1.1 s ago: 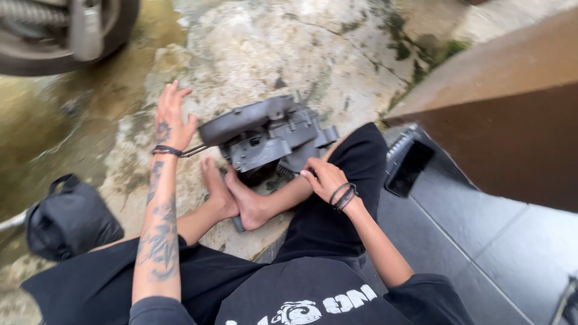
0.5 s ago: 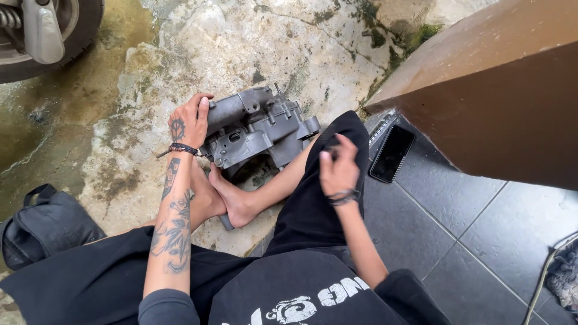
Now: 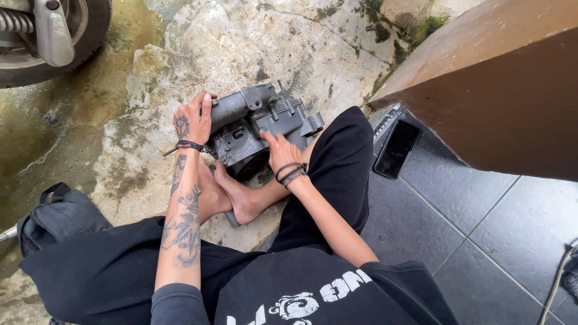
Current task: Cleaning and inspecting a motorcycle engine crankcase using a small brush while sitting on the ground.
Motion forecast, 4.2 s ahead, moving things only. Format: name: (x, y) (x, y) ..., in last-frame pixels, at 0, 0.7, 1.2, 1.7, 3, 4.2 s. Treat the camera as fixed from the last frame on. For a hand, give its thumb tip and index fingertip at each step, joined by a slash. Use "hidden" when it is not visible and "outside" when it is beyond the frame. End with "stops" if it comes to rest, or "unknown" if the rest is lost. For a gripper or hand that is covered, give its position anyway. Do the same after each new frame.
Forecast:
grey metal engine crankcase: (259, 129) (260, 130) (253, 132) (253, 133) (249, 136) (242, 141)
small black brush: hidden hidden (295, 122) (257, 121) hidden (267, 120)
left hand: (209, 95)/(216, 99) (211, 96)/(218, 100) (214, 98)/(218, 105) (212, 97)/(214, 103) (208, 94)/(210, 101) (202, 122)/(167, 119)
right hand: (274, 145)/(260, 135) (275, 150)/(261, 144) (277, 126)/(279, 123) (249, 126)/(247, 126) (288, 137)/(278, 132) (249, 123)/(247, 123)

